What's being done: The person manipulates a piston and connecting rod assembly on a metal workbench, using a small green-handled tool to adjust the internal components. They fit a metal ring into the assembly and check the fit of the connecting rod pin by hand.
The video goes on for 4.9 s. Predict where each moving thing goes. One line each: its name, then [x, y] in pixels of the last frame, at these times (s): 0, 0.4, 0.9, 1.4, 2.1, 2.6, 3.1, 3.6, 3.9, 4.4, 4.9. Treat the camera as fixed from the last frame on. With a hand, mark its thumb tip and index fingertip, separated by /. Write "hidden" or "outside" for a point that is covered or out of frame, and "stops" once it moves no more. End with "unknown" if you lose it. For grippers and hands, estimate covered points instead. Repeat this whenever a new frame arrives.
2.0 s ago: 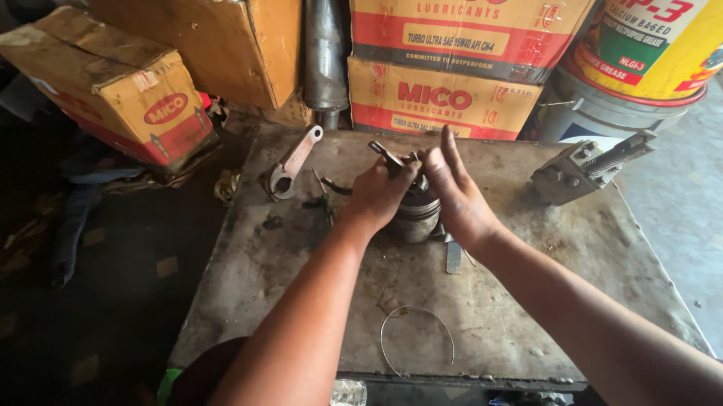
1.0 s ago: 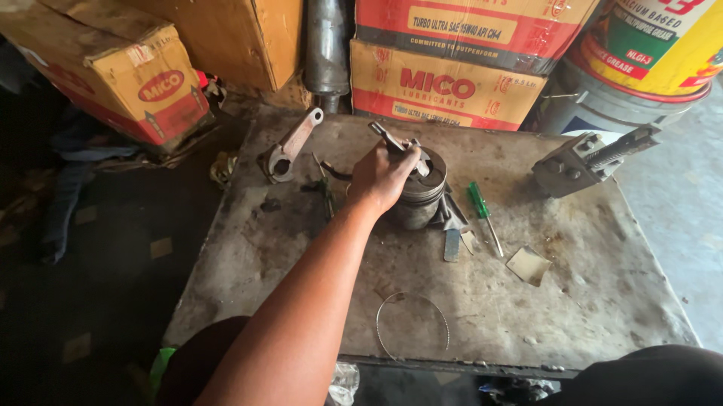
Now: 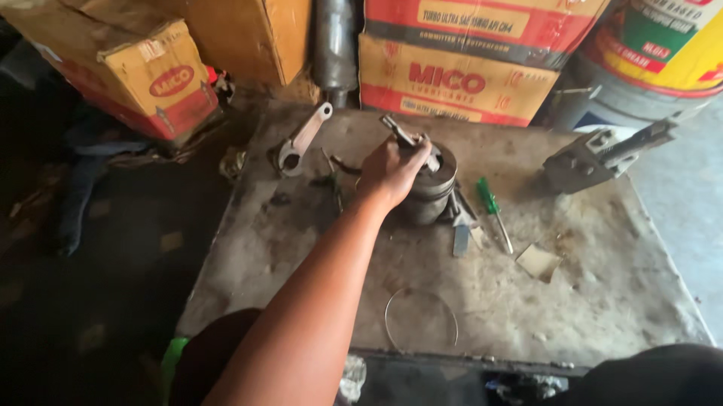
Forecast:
dark metal shift fork: [409, 142] [398, 162] [403, 159] [402, 158] [407, 163] [423, 162] [426, 163] [417, 144] [443, 144] [504, 120] [499, 183]
left hand: [428, 144]/[419, 151] [417, 162]/[410, 164] [422, 160]/[416, 169] [417, 161]/[411, 155] [424, 181]/[420, 161] [433, 185]/[422, 163] [439, 183]/[428, 154] [435, 154]/[423, 136] [445, 134]/[451, 149] [459, 124]/[442, 118] [314, 151]/[290, 151]
right hand: [436, 181]/[438, 173] [439, 166]/[439, 166] [463, 136]/[456, 140] [424, 190]/[434, 166] [407, 196]/[420, 157] [417, 190]/[425, 144] [449, 181]/[439, 164] [490, 237]/[489, 239] [475, 159]/[461, 162] [517, 131]/[512, 122] [497, 204]/[498, 172]

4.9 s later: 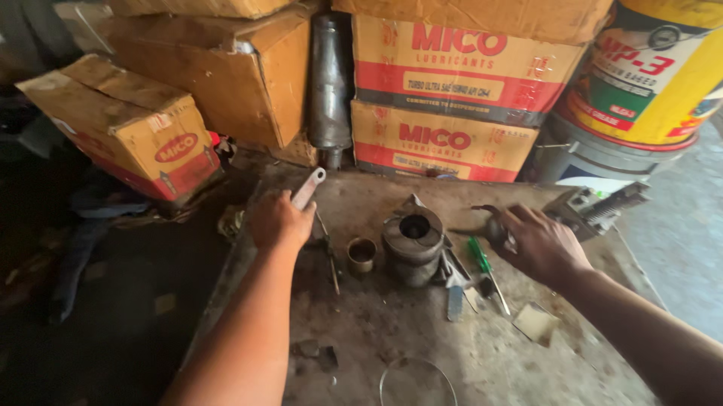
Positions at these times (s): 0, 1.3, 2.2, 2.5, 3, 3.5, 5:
dark metal shift fork: [493, 229] [509, 248] [509, 248] [509, 248] [509, 248] [509, 248] hidden
rusty connecting rod arm: [303, 195] [429, 215] [441, 230] [444, 231] [451, 232] [419, 207] [414, 197]
green-handled screwdriver: [486, 268] [486, 268] [486, 268] [486, 268] [488, 259] [550, 173] [452, 231]
left hand: [314, 200]/[291, 201] [407, 196]/[412, 203] [339, 253]/[320, 258] [355, 214]/[328, 214] [444, 260]/[415, 203] [459, 244]/[398, 198] [440, 249]/[434, 209]
right hand: [495, 245]/[494, 214] [488, 222]/[494, 219] [466, 226]/[475, 199] [517, 206]/[519, 200] [481, 275]/[493, 268] [530, 190]/[529, 186] [443, 245]/[443, 223]

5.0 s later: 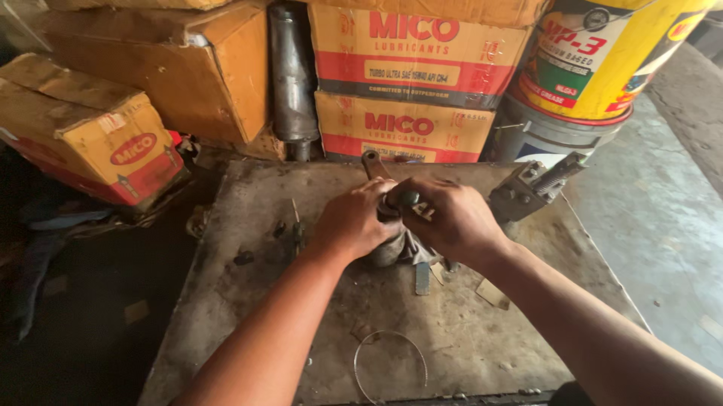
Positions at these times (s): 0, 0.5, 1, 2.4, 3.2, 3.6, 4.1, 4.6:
green-handled screwdriver: [404, 200] [421, 173] [413, 147] [402, 167] [405, 172] [406, 173] [410, 167] [402, 165]
right hand: [403, 217]/[402, 196] [406, 193]/[409, 179] [412, 160]/[415, 138] [398, 182]/[405, 160] [396, 188]/[409, 170] [400, 184]/[403, 163] [401, 177]/[409, 166] [401, 167]/[409, 138]

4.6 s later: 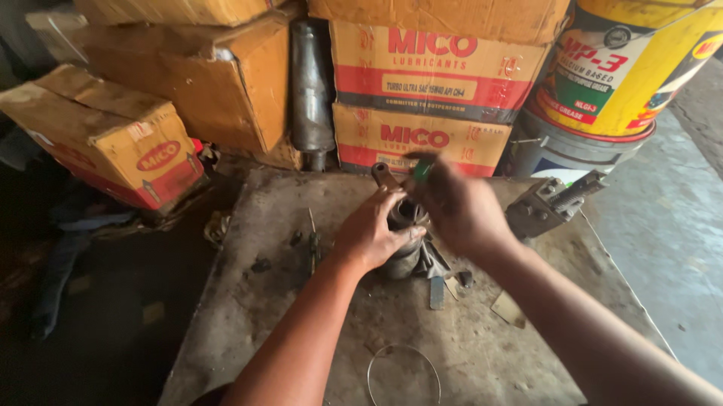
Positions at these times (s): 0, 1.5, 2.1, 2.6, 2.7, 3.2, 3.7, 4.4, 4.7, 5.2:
green-handled screwdriver: [419, 177] [418, 181] [414, 201] [414, 202] [420, 184] [417, 198] [413, 198] [412, 198] [410, 199] [416, 178]
left hand: [423, 229]/[405, 189] [424, 222]/[407, 193] [419, 219]/[419, 207] [418, 220]/[421, 204] [419, 218]/[421, 203] [419, 218]/[415, 204] [417, 220]/[411, 202] [417, 230]/[396, 191] stops
right hand: [417, 178]/[425, 151] [392, 173]/[410, 183] [378, 166]/[402, 176] [342, 176]/[374, 168] [344, 158]/[367, 150] [345, 176]/[374, 166] [365, 169]/[385, 171] [391, 132]/[402, 162] [384, 127]/[398, 160] [390, 160]/[393, 182]

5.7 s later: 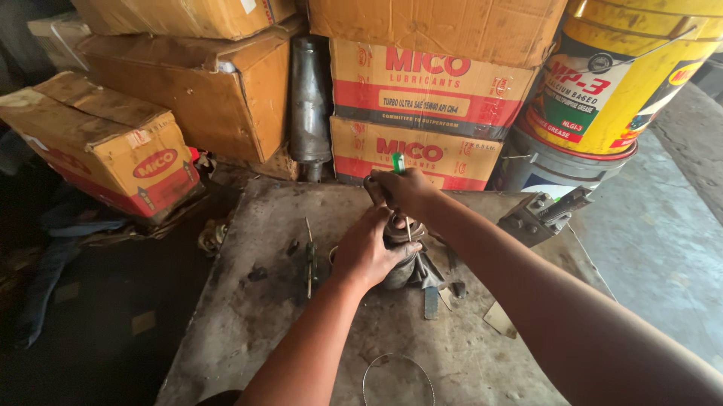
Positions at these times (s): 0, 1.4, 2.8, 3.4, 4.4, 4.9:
rusty connecting rod arm: [380, 197] [382, 195] [387, 195] [380, 200] [371, 213] [348, 241]
green-handled screwdriver: [401, 183] [405, 206] [423, 168] [441, 189] [450, 232] [472, 212]
left hand: [419, 245]/[397, 212] [413, 241]/[389, 200] [415, 244]/[398, 206] [421, 244]/[398, 210] [421, 256]/[401, 206] [421, 247]/[384, 196]
right hand: [376, 170]/[379, 194] [393, 213]/[408, 206] [403, 170]/[399, 178] [416, 196]/[438, 214] [433, 236]/[429, 220] [452, 212]/[443, 210]

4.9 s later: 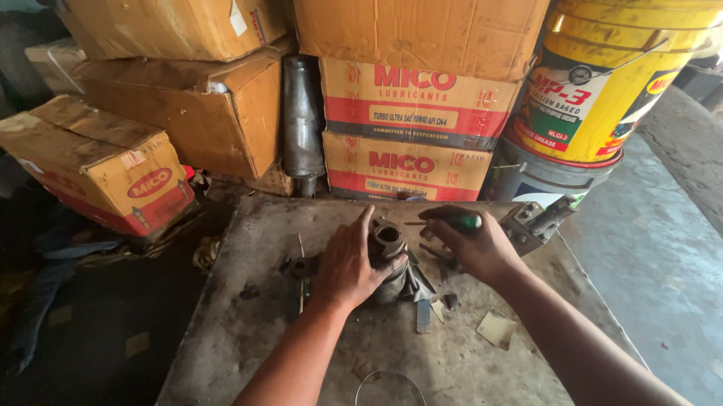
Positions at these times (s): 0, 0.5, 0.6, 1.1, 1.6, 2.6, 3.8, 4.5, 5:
rusty connecting rod arm: [333, 255] [326, 258] [324, 256] [325, 251] [326, 250] [324, 249] [334, 240] stops
green-handled screwdriver: [454, 223] [436, 240] [434, 244] [435, 243] [440, 240] [438, 222] [453, 207] [446, 200] [452, 198]
left hand: [405, 259]/[368, 210] [399, 255]/[385, 218] [400, 258]/[383, 214] [402, 257]/[385, 216] [400, 257]/[385, 216] [401, 258]/[385, 213] [407, 264]/[389, 206] stops
right hand: [434, 223]/[427, 221] [426, 249]/[417, 235] [422, 253]/[411, 234] [420, 254]/[412, 233] [425, 251]/[415, 237] [414, 228]/[404, 220] [427, 221]/[428, 234] [426, 206]/[424, 222] [425, 205]/[424, 221]

